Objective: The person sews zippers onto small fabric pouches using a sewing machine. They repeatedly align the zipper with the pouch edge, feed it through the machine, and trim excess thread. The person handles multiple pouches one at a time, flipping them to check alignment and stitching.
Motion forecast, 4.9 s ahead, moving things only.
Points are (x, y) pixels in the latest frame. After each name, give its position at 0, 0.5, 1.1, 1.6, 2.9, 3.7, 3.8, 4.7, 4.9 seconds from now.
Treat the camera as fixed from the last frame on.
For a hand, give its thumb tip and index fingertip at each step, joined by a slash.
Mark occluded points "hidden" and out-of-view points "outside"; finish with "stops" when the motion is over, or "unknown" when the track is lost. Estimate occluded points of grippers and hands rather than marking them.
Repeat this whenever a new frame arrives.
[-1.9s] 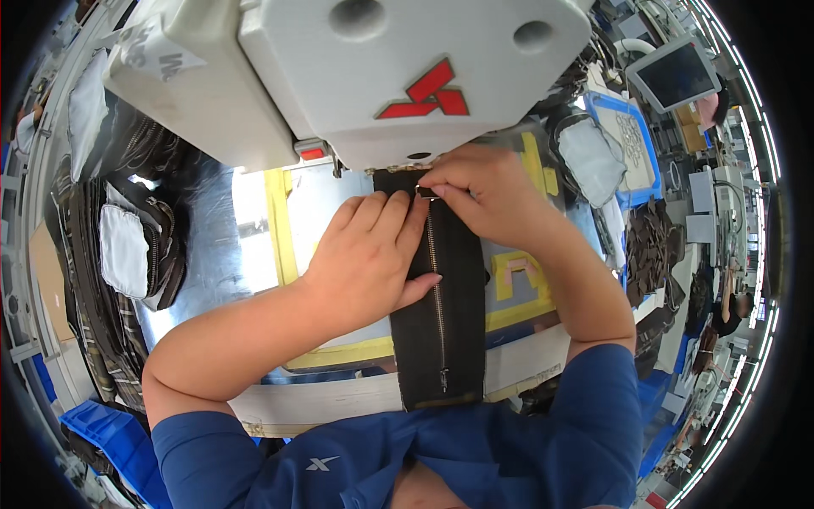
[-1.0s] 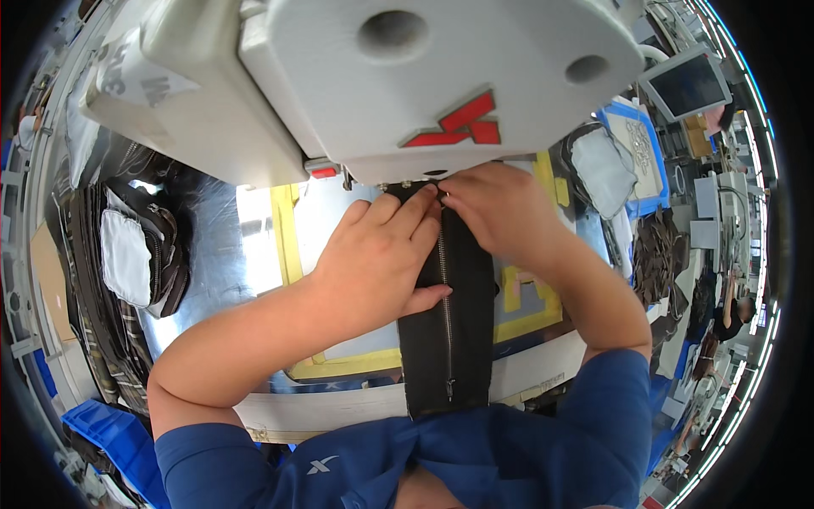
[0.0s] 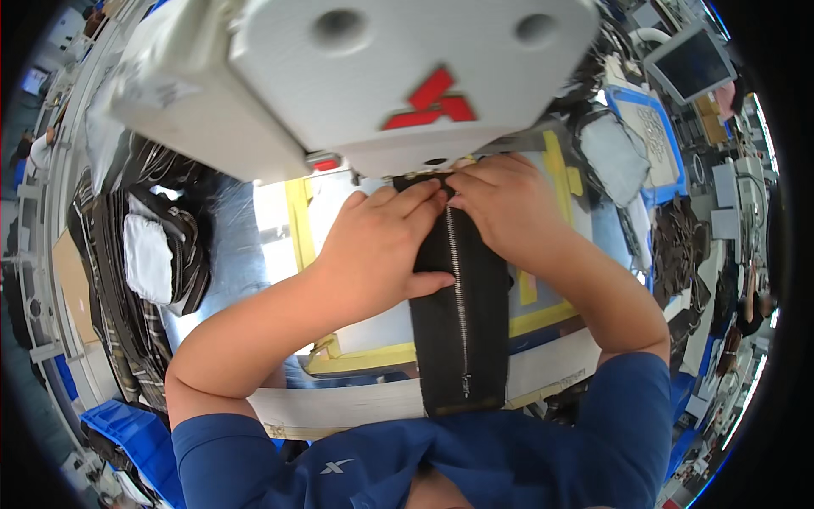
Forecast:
long dark zipper panel with plaid lining: (460, 305) (428, 301) (428, 302) (427, 312) (431, 317) (426, 297) (426, 298) (438, 371) (438, 371)
small zippered pouch with white lining: (150, 257) (150, 257) (150, 257) (150, 257) (150, 257) (150, 257) (145, 242) (422, 286) (418, 294)
left hand: (432, 279)/(432, 199) (407, 272)/(398, 192) (419, 275)/(400, 194) (430, 290)/(400, 192) (434, 287)/(403, 178) (245, 247)/(216, 238) (202, 250)/(182, 254) (390, 254)/(382, 206) (384, 257)/(385, 237)
right hand: (463, 201)/(455, 182) (433, 197)/(426, 180) (436, 208)/(428, 184) (423, 235)/(422, 184) (417, 258)/(425, 181) (415, 250)/(428, 170) (413, 249)/(426, 169) (446, 252)/(441, 222) (442, 254)/(444, 241)

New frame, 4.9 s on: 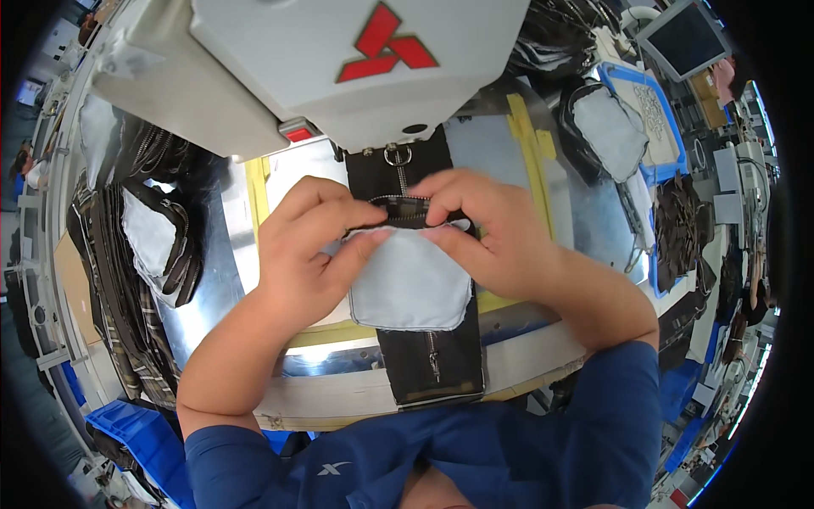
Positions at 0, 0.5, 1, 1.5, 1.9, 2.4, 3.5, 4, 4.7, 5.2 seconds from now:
small zippered pouch with white lining: (410, 271) (411, 291) (416, 295) (417, 303) (410, 308) (415, 308) (405, 222) (401, 220) (400, 215) (410, 205)
left hand: (374, 234)/(374, 212) (387, 279)/(391, 257) (385, 269)/(390, 249) (390, 262)/(397, 250) (390, 264)/(392, 252) (392, 254)/(391, 249) (343, 172)/(335, 151) (348, 159)/(347, 141) (351, 161)/(346, 138) (363, 158)/(352, 133)
right hand: (433, 228)/(434, 215) (446, 266)/(440, 257) (439, 258)/(437, 255) (421, 258)/(420, 244) (425, 254)/(424, 246) (427, 249)/(421, 240) (414, 138)/(424, 142) (414, 138)/(427, 138) (409, 133)/(421, 132) (417, 133)/(430, 129)

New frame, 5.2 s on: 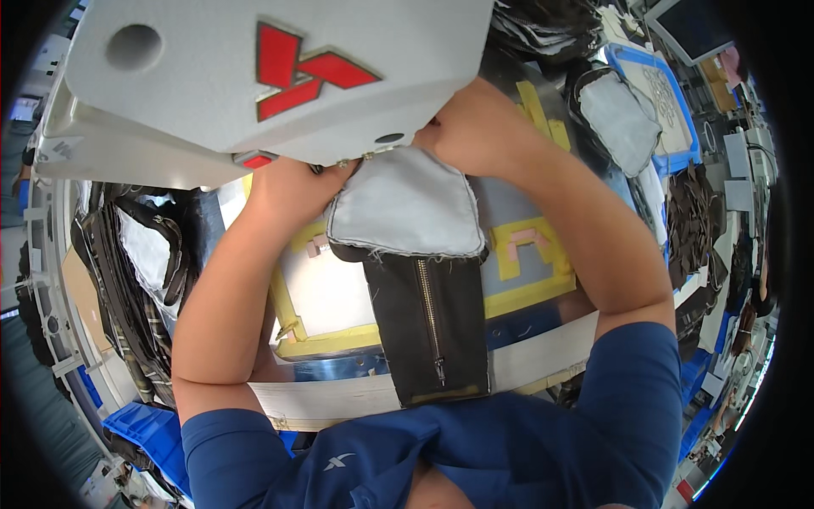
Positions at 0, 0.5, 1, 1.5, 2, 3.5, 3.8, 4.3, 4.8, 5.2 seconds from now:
long dark zipper panel with plaid lining: (427, 305) (427, 305) (427, 305) (427, 305) (420, 311) (400, 320) (401, 320) (398, 321) (420, 310) (423, 320)
small zippered pouch with white lining: (406, 205) (407, 206) (416, 207) (416, 208) (431, 212) (402, 209) (400, 208) (401, 212) (420, 204) (422, 195)
left hand: (353, 158)/(341, 131) (348, 166)/(339, 139) (359, 162)/(348, 132) (348, 171)/(328, 161) (386, 272)/(395, 218) (375, 293)/(390, 218) (375, 293)/(390, 216) (373, 295)/(390, 218) (401, 290)/(424, 213) (414, 271)/(424, 211)
right hand: (409, 128)/(424, 123) (415, 131)/(430, 127) (417, 128)/(430, 125) (412, 130)/(423, 125) (423, 131)/(432, 126) (408, 131)/(399, 121) (410, 131)/(400, 117) (404, 130)/(399, 119) (437, 126)/(438, 121) (432, 128)/(435, 125)

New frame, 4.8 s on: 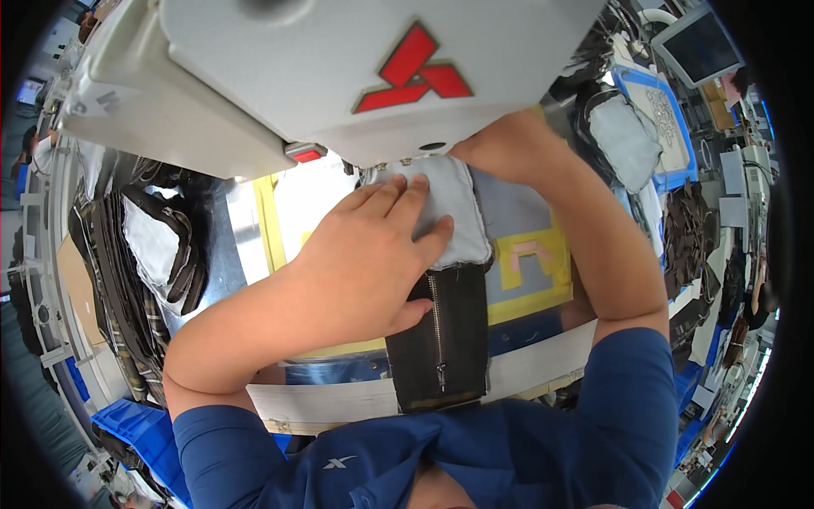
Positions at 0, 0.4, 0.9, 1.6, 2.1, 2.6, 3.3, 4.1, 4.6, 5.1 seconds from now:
long dark zipper panel with plaid lining: (440, 313) (436, 307) (460, 301) (401, 374) (546, 266) (438, 238) (435, 294) (467, 285) (457, 283) (464, 276)
small zippered pouch with white lining: (436, 211) (437, 203) (473, 186) (453, 320) (425, 430) (436, 464) (451, 455) (474, 451) (472, 446) (488, 452)
left hand: (415, 295)/(442, 220) (429, 276)/(441, 218) (448, 241)/(432, 217) (439, 430)/(458, 386) unknown
right hand: (454, 137)/(454, 133) (448, 139)/(450, 136) (504, 173)/(505, 159) (534, 453)/(540, 414) (469, 440)/(441, 397) (448, 439)/(411, 405) (479, 252)/(462, 210) (493, 382)/(481, 306) (483, 366)/(460, 272) (503, 382)/(477, 300)

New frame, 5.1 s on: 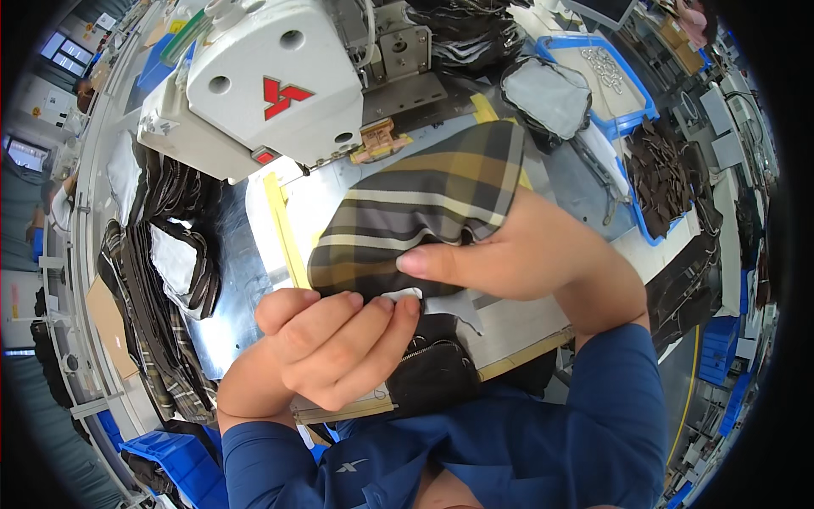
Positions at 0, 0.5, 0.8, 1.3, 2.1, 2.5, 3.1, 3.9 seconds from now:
long dark zipper panel with plaid lining: (407, 235) (408, 241) (396, 241) (380, 256) (361, 275) (372, 276) (366, 280) (392, 317)
small zippered pouch with white lining: (435, 374) (438, 378) (435, 377) (419, 378) (424, 378) (417, 380) (402, 386) (404, 388)
left hand: (377, 321)/(405, 309) (381, 328)/(398, 312) (381, 326)/(398, 326) (363, 299)/(368, 315) (381, 326)/(382, 337) (383, 336)/(377, 326) (348, 325)/(342, 315) (382, 331)/(374, 324)
right hand: (411, 282)/(372, 217) (403, 289)/(360, 216) (392, 280)/(357, 218) (430, 271)/(398, 209) (427, 299)/(405, 284) (421, 314)/(406, 291) (422, 333)/(414, 321) (419, 325)/(402, 315)

